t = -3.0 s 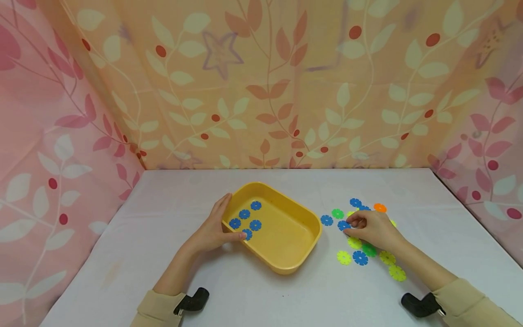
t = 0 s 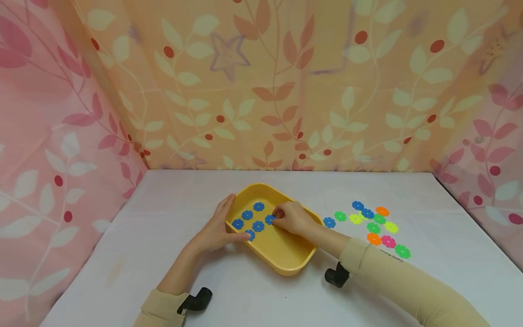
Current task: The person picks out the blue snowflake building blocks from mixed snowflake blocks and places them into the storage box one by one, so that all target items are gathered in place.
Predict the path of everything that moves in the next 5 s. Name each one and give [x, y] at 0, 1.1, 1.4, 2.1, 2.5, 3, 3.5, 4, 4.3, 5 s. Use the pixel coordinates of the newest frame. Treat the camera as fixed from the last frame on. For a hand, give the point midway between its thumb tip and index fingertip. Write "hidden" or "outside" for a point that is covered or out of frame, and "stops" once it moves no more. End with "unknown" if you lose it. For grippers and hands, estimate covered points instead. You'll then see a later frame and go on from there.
blue snowflake block: [363, 260] [363, 260] [363, 260] [363, 260] [363, 260] [357, 251] [336, 228] [280, 228] [265, 239] [265, 247]
right hand: [272, 221] [313, 197] [342, 213] [368, 264] [365, 264] [361, 254] [339, 231] [283, 230] [268, 240] [266, 247]

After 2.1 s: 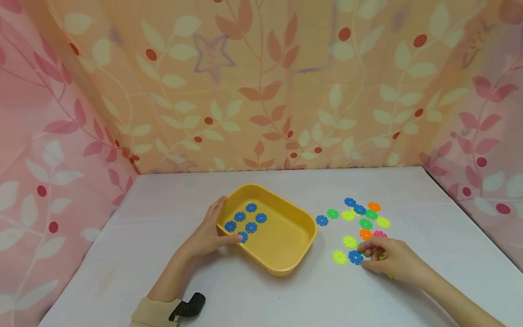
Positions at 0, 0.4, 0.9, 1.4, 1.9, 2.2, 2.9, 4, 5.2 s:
blue snowflake block: [355, 257] [354, 257] [349, 248] [327, 226] [271, 229] [256, 241] [257, 248] stops
right hand: [360, 261] [357, 261] [353, 252] [330, 229] [274, 231] [260, 241] [258, 248] [329, 192] [359, 211]

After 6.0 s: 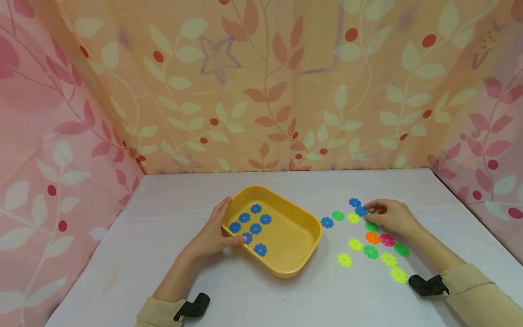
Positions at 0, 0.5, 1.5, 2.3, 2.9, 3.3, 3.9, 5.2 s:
blue snowflake block: [362, 212] [362, 211] [301, 213] [270, 238] stops
right hand: [365, 214] [365, 213] [303, 215] [271, 239] [271, 239] [270, 234] [312, 207] [325, 225]

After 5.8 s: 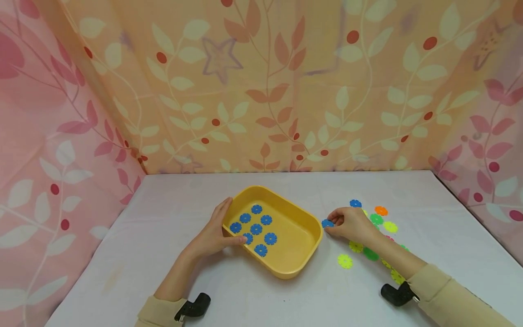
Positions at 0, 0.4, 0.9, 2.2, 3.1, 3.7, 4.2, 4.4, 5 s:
blue snowflake block: [328, 223] [328, 223] [330, 217] [317, 210] [310, 212] [299, 213] [289, 215] [288, 216] [285, 226]
right hand: [327, 227] [328, 227] [330, 220] [319, 206] [303, 209] [293, 212] [285, 215] [282, 217] [281, 224]

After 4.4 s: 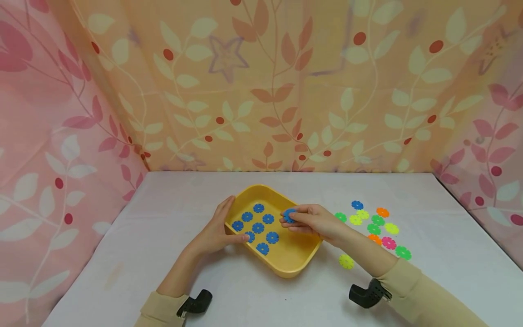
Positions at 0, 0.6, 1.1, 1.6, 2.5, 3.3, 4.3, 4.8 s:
blue snowflake block: [291, 215] [288, 225] [284, 228] stops
right hand: [285, 216] [284, 223] [281, 231] [280, 230] [280, 229] [283, 228] [361, 200] [357, 206]

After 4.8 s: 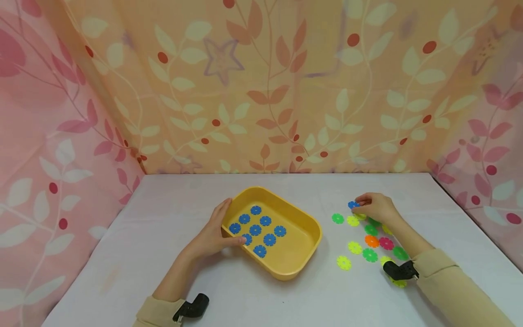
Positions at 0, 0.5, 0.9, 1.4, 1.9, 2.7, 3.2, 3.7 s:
blue snowflake block: [354, 205] [352, 206] [346, 203] [320, 206] [283, 226] [290, 265] stops
right hand: [354, 207] [354, 208] [348, 205] [322, 205] [286, 225] [279, 257] [286, 264] [281, 260]

